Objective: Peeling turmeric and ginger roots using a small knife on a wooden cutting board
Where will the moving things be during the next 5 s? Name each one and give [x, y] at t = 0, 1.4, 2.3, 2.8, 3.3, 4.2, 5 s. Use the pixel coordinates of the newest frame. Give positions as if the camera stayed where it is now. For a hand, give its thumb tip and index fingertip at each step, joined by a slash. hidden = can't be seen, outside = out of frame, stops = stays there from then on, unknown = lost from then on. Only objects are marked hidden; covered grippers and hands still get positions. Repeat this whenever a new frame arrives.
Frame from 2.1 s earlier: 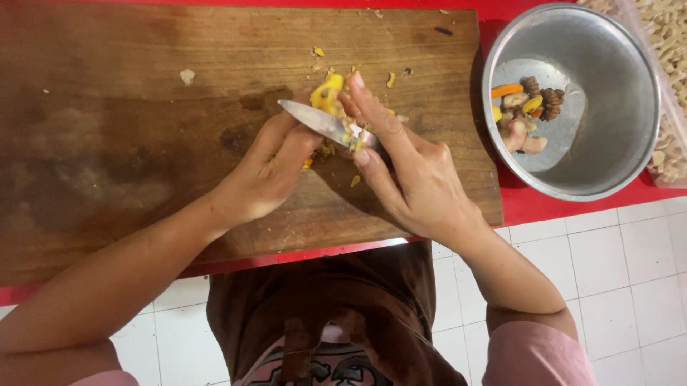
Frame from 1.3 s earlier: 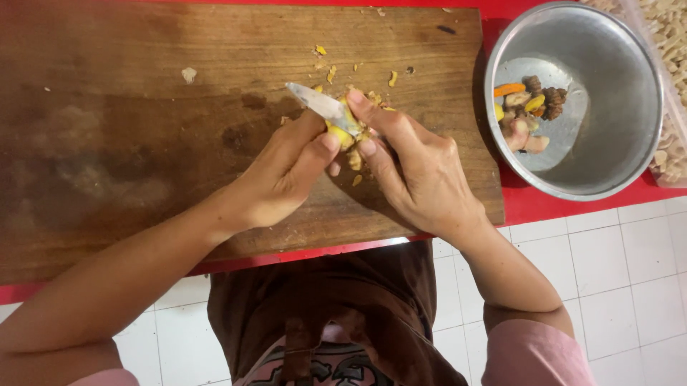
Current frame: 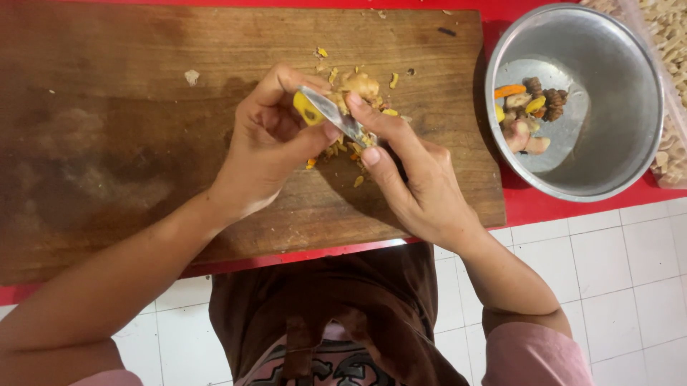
small paring knife: [352, 129] [361, 135] [382, 111] [362, 132] [355, 125] hidden [354, 135]
yellow peeled ginger root: [313, 107] [344, 100] [334, 101] [340, 90] [339, 85] [326, 116] [329, 89]
left hand: [340, 128]/[323, 106] [341, 126]/[337, 99] [333, 116]/[340, 104] [332, 119]/[334, 96] [334, 124]/[339, 112] [315, 109]/[340, 123] [309, 95]/[341, 71]
right hand: [370, 151]/[358, 104] [377, 160]/[384, 88] [395, 140]/[387, 90] [375, 152]/[362, 100] [371, 149]/[361, 105] [396, 131]/[388, 98] [370, 156]/[360, 101]

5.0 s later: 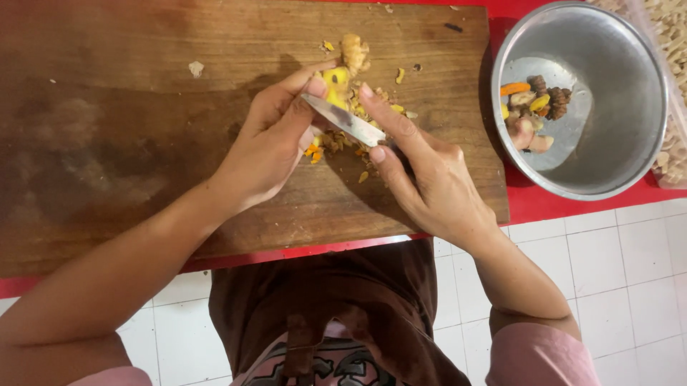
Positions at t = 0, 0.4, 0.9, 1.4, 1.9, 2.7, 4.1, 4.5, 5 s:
small paring knife: [363, 130] [372, 128] [375, 130] [362, 115] [369, 132] [372, 139] [367, 129] [377, 137] [377, 134]
yellow peeled ginger root: [338, 83] [339, 83] [350, 89] [356, 119] [350, 92] [336, 83] [346, 92] [344, 90] [353, 98]
left hand: [319, 88]/[350, 65] [332, 104]/[341, 51] [344, 124]/[351, 54] [353, 131]/[365, 82] [348, 127]/[351, 60] [330, 111]/[346, 59] [340, 115]/[363, 80] [342, 114]/[360, 63] [349, 129]/[372, 84]
right hand: [379, 151]/[370, 95] [386, 149]/[373, 96] [389, 149]/[373, 98] [381, 134]/[369, 89] [383, 150]/[373, 98] [387, 156]/[371, 108] [390, 150]/[376, 115] [398, 158]/[396, 95] [389, 158]/[388, 104]

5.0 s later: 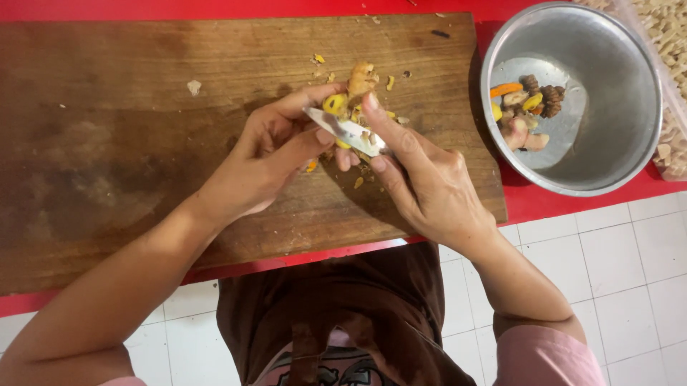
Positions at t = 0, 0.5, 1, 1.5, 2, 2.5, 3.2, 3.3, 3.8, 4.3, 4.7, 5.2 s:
small paring knife: [365, 139] [346, 121] [392, 120] [366, 158] [362, 153] [357, 130] [360, 140] [354, 140] [364, 147] [351, 132] [349, 135] [393, 111]
yellow peeled ginger root: [338, 106] [338, 121] [338, 114] [337, 106] [338, 108] [335, 106] [340, 106] [336, 108] [341, 118] [341, 130] [331, 128] [321, 103]
left hand: [336, 135]/[357, 92] [334, 128]/[342, 94] [326, 133]/[352, 105] [325, 133]/[347, 78] [332, 137]/[355, 93] [328, 121]/[348, 103] [329, 128]/[344, 97] [331, 129]/[353, 116] [330, 128]/[357, 125] [332, 128]/[341, 139] [320, 124]/[327, 134] [307, 105]/[351, 81]
right hand: [378, 162]/[373, 110] [376, 141]/[354, 107] [409, 142]/[393, 93] [382, 172]/[357, 129] [379, 171]/[358, 132] [378, 153]/[366, 115] [378, 160]/[365, 120] [379, 154]/[366, 114] [386, 167]/[366, 120] [386, 148]/[359, 119] [375, 154]/[353, 114] [412, 134]/[404, 84]

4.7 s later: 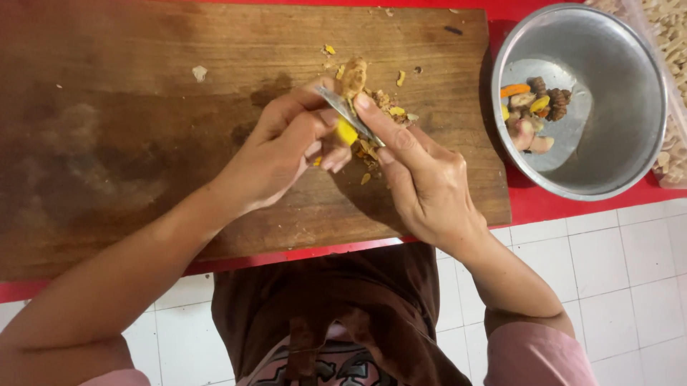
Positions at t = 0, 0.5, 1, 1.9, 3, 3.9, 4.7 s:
small paring knife: [363, 129] [411, 106] [364, 139] [363, 131] [391, 118] [366, 130] [373, 90]
yellow peeled ginger root: [347, 121] [337, 94] [344, 102] [339, 107] [340, 109] [343, 108] [355, 129]
left hand: [335, 117]/[343, 127] [324, 96]/[368, 73] [327, 104]/[371, 76] [328, 110]/[365, 104] [330, 106]/[336, 119] [340, 126]/[343, 132] [360, 144]/[350, 100]
right hand: [388, 150]/[370, 108] [429, 130]/[424, 79] [381, 162]/[372, 104] [376, 151]/[367, 96] [409, 142]/[401, 97] [379, 149]/[381, 75] [388, 108]/[388, 96]

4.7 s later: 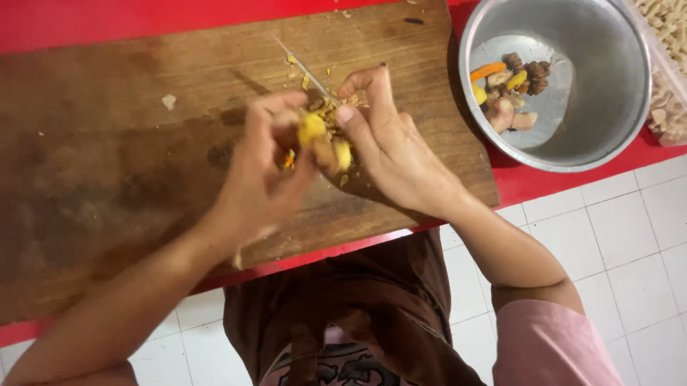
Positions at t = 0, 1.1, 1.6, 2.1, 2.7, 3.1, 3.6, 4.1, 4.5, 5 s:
small paring knife: [327, 93] [339, 131] [351, 94] [351, 144] [336, 131] [355, 125] [338, 131] [371, 93] [348, 110] [330, 105]
yellow peeled ginger root: [316, 134] [314, 109] [326, 153] [311, 112] [298, 123] [304, 120] [305, 116] [308, 117] [246, 103] [454, 44]
left hand: [322, 148]/[307, 106] [320, 136]/[311, 107] [323, 165]/[331, 140] [320, 138]/[309, 108] [326, 145]/[325, 120] [325, 139]/[319, 112] [327, 136]/[321, 116] [330, 137]/[328, 114] [298, 114]/[293, 93] [529, 77]/[526, 51]
right hand: [343, 108]/[346, 96] [353, 149]/[333, 105] [369, 121]/[355, 98] [373, 160]/[355, 104] [360, 148]/[345, 118] [372, 142]/[354, 99] [356, 149]/[347, 113] [378, 112]/[367, 56] [352, 131]/[352, 84] [371, 134]/[382, 143]

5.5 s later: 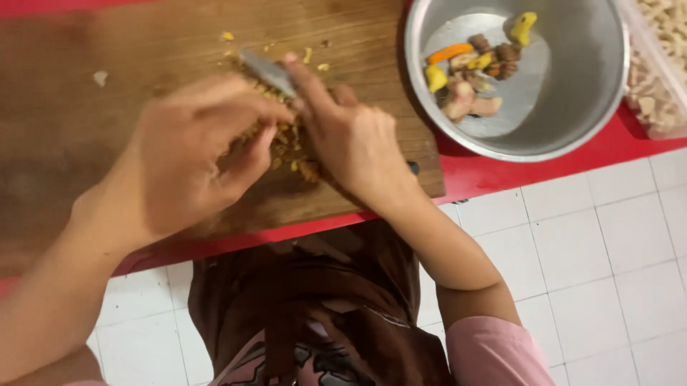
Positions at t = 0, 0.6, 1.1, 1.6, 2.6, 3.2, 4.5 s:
small paring knife: [283, 84] [289, 77] [245, 103] [230, 103] [222, 101] [218, 85] [223, 78]
small unpeeled ginger knob: [309, 170] [295, 138] [212, 61] [196, 62] [195, 66] [210, 73] [233, 89]
left hand: [275, 134]/[295, 115] [293, 151]/[298, 128] [192, 60]/[219, 65] [182, 63]/[189, 72] [176, 67]/[194, 70] [191, 79]/[207, 73] [231, 106]/[234, 94]
right hand: [291, 111]/[291, 58] [296, 91]/[282, 38] [258, 123]/[237, 69] [247, 123]/[220, 66] [241, 121]/[217, 61] [236, 111]/[227, 68] [241, 100]/[246, 67]

